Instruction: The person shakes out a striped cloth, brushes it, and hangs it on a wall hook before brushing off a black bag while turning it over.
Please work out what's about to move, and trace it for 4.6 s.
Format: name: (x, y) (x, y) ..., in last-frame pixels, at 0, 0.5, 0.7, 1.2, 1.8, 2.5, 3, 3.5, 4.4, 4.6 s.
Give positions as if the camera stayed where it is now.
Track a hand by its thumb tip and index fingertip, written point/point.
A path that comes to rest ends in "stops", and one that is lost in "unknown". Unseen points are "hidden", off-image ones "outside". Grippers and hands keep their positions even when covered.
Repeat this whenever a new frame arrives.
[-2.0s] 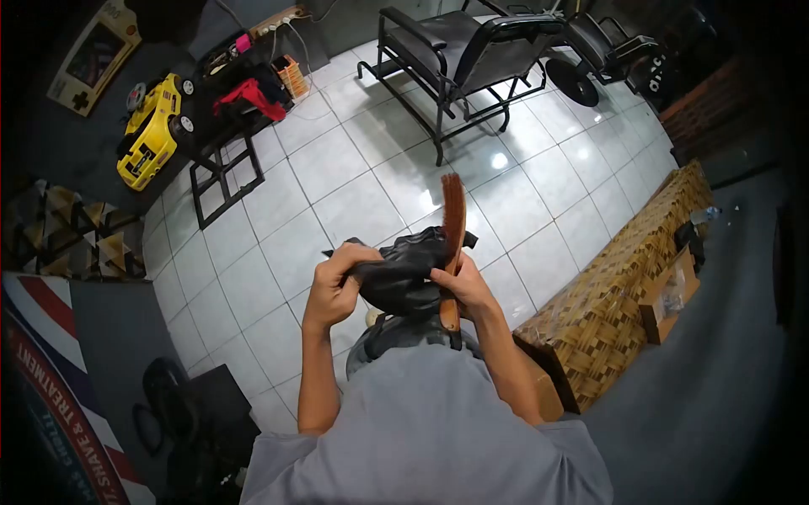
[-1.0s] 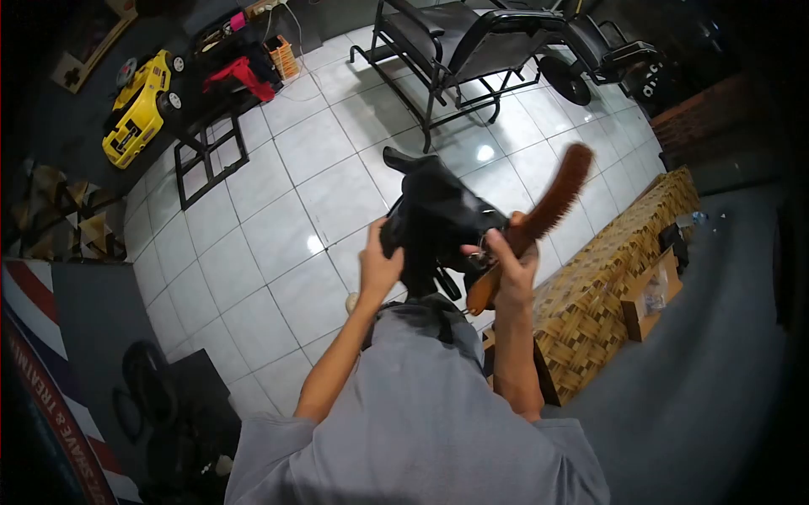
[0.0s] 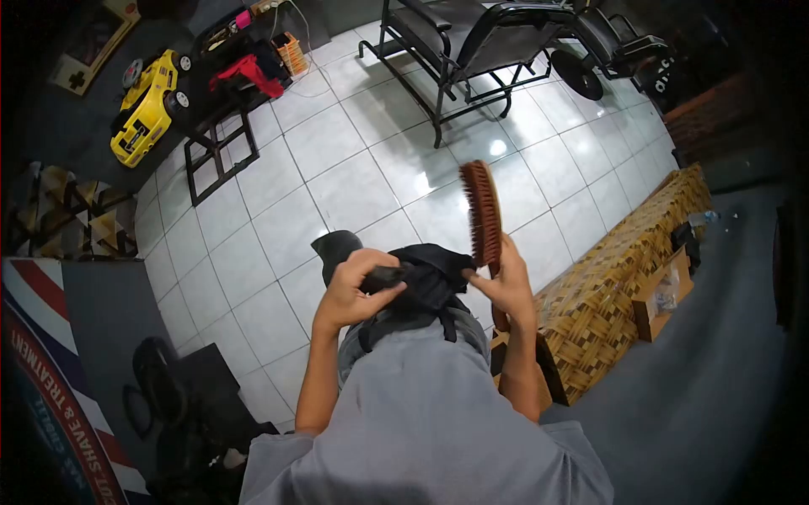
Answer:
black leather bag with straps: (423, 275) (414, 270) (420, 267) (441, 261) (427, 261) (406, 306) (400, 290) (399, 278) (412, 257) (390, 240)
wooden brush with brown bristles: (487, 237) (487, 214) (512, 212) (517, 228) (505, 242) (434, 286) (463, 248) (460, 256) (482, 237) (470, 227)
left hand: (400, 288)/(394, 270) (361, 297)/(363, 281) (364, 289)/(368, 271) (413, 256)/(419, 260) (409, 282)/(422, 276) (383, 352)/(393, 345) (354, 309)/(364, 298) (387, 316)/(375, 311) (389, 272)/(399, 272) (362, 281)/(373, 278)
right hand: (468, 274)/(478, 239) (467, 248)/(468, 239) (475, 231)/(482, 224) (485, 287)/(489, 263) (479, 279)/(481, 259) (432, 308)/(440, 305) (452, 275)/(447, 264) (463, 308)/(455, 295) (478, 266)/(473, 250) (456, 253)/(459, 239)

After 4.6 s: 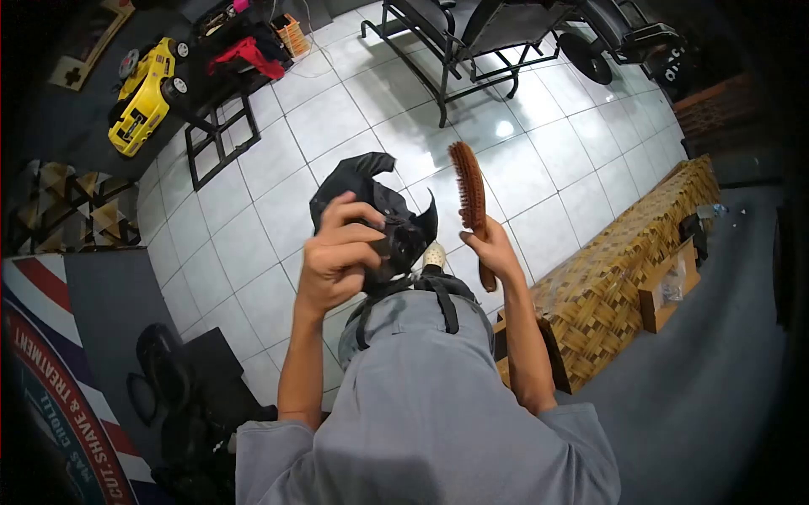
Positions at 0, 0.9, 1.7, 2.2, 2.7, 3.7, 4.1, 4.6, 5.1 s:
black leather bag with straps: (386, 221) (371, 212) (383, 233) (393, 227) (393, 225) (416, 217) (399, 229) (421, 215) (397, 186)
wooden brush with brown bristles: (474, 208) (439, 202) (411, 197) (426, 186) (418, 192) (471, 177) (439, 212) (493, 207) (480, 205)
left hand: (355, 266)/(368, 263) (337, 227)/(317, 204) (387, 237)/(384, 223) (377, 231)/(333, 211) (377, 229)/(365, 219) (435, 249)/(404, 200) (350, 195)/(352, 197) (373, 201)/(363, 185) (355, 142)/(382, 143)
right hand: (459, 235)/(463, 220) (410, 256)/(394, 224) (420, 273)/(418, 215) (430, 234)/(430, 200) (419, 243)/(428, 208) (427, 225)/(439, 200) (427, 252)/(440, 226) (442, 228)/(462, 224) (445, 241)/(466, 216)

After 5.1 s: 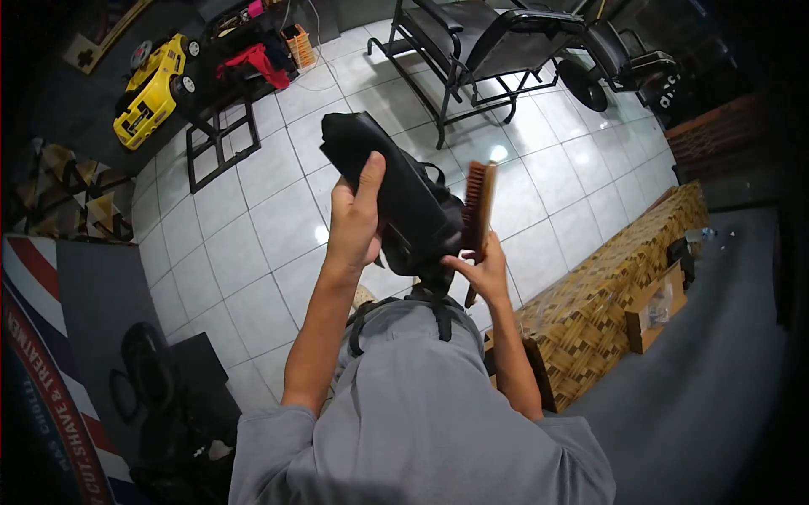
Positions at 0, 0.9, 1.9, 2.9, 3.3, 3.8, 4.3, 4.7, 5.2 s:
black leather bag with straps: (404, 202) (374, 207) (425, 249) (378, 233) (378, 216) (428, 207) (416, 227) (387, 245) (371, 225)
wooden brush with brown bristles: (478, 225) (466, 231) (546, 195) (484, 195) (449, 234) (514, 182) (472, 218) (448, 225) (425, 223)
left hand: (374, 157)/(397, 160) (333, 204)/(318, 167) (410, 239)/(390, 232) (357, 227)/(342, 220) (338, 183)/(349, 180) (377, 263)/(384, 250) (398, 211)/(413, 214) (351, 205)/(346, 206) (376, 264)/(360, 249)
right hand: (444, 257)/(464, 235) (440, 245)/(432, 232) (523, 210)/(534, 206) (476, 215)/(476, 206) (419, 259)/(421, 245) (477, 189)/(480, 191) (456, 234)/(456, 239) (422, 259)/(427, 244) (397, 244)/(399, 240)

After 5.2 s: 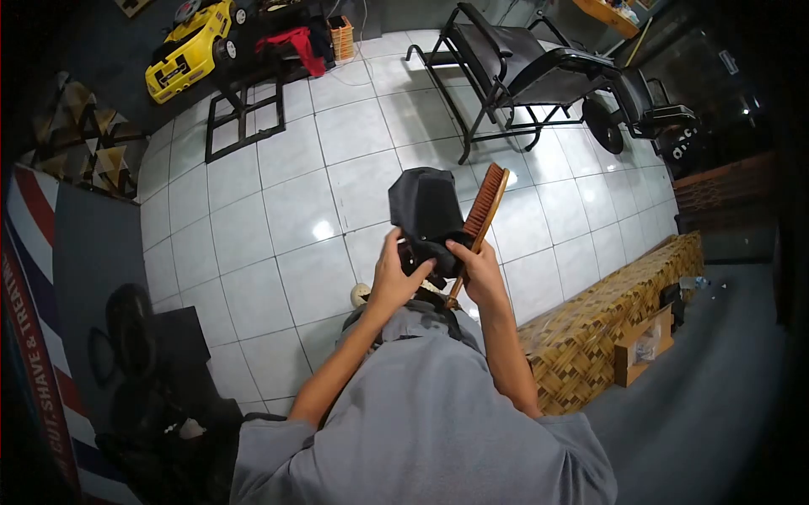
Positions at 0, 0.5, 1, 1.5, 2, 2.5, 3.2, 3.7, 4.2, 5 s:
black leather bag with straps: (427, 217) (423, 252) (382, 249) (396, 226) (446, 199) (505, 115) (486, 99) (457, 95) (428, 123) (415, 87)
wooden brush with brown bristles: (479, 225) (462, 234) (422, 240) (427, 229) (494, 182) (473, 120) (467, 141) (436, 169) (461, 200) (451, 156)
left hand: (425, 256)/(410, 239) (413, 228)/(414, 205) (382, 248)/(390, 258) (402, 217)/(406, 224) (426, 166)/(414, 181) (484, 105)/(479, 97) (452, 62)/(443, 66) (362, 49)/(323, 39) (384, 65)/(375, 73) (366, 39)/(356, 39)
right hand: (451, 240)/(450, 237) (452, 264)/(461, 257) (408, 267)/(411, 261) (415, 255)/(417, 247) (499, 204)/(489, 209) (507, 150)/(501, 162) (491, 164)/(487, 180) (462, 184)/(467, 197) (472, 212)/(475, 226) (468, 178)/(464, 192)

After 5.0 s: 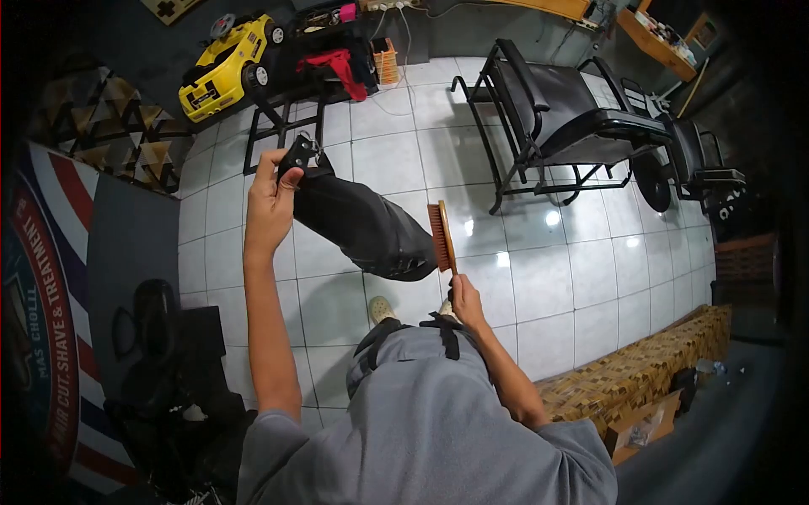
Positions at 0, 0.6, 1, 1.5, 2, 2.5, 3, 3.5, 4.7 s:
black leather bag with straps: (360, 225) (365, 257) (349, 278) (364, 290) (376, 303) (361, 305) (389, 307) (363, 297) (362, 289)
wooden brush with brown bristles: (444, 249) (379, 254) (463, 317) (409, 294) (463, 289) (428, 292) (455, 251) (455, 326) (437, 252)
left hand: (303, 170)/(297, 165) (277, 254)/(273, 219) (204, 306)/(274, 288) (247, 361)/(307, 313) (243, 378)/(288, 328) (253, 391)/(307, 327) (349, 292)/(334, 266) (274, 243)/(283, 232) (298, 223)/(307, 225)
right hand: (455, 277)/(451, 288) (420, 281)/(422, 290) (471, 315)/(482, 323) (445, 298)/(450, 308) (476, 306)/(481, 320) (450, 311)/(460, 326) (470, 291)/(456, 309) (457, 323)/(464, 327) (452, 289)/(447, 305)

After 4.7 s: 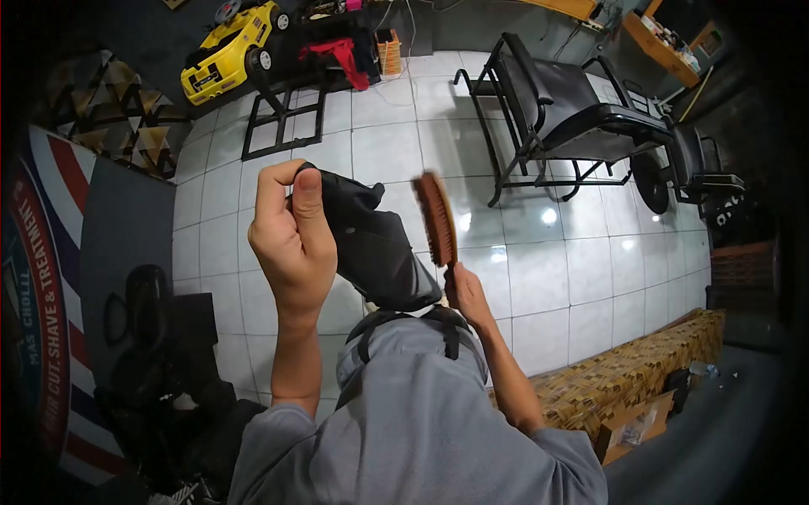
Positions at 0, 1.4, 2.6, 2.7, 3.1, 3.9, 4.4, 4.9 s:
black leather bag with straps: (373, 250) (354, 229) (390, 249) (394, 247) (408, 244) (405, 241) (391, 256) (380, 259)
wooden brush with brown bristles: (440, 234) (445, 293) (433, 237) (429, 213) (456, 199) (439, 284) (434, 206) (456, 316)
left hand: (310, 174)/(316, 181) (296, 181)/(309, 186) (373, 201)/(372, 206) (378, 204)/(373, 206) (406, 233)/(398, 224) (412, 187)/(397, 185) (398, 203)/(373, 205) (371, 223)/(355, 216)
right hand: (454, 271)/(448, 289) (454, 299)/(466, 306) (422, 294)/(438, 277) (396, 292)/(417, 255) (426, 268)/(438, 244) (446, 292)/(451, 302) (466, 257)/(450, 282) (459, 311)/(474, 325)

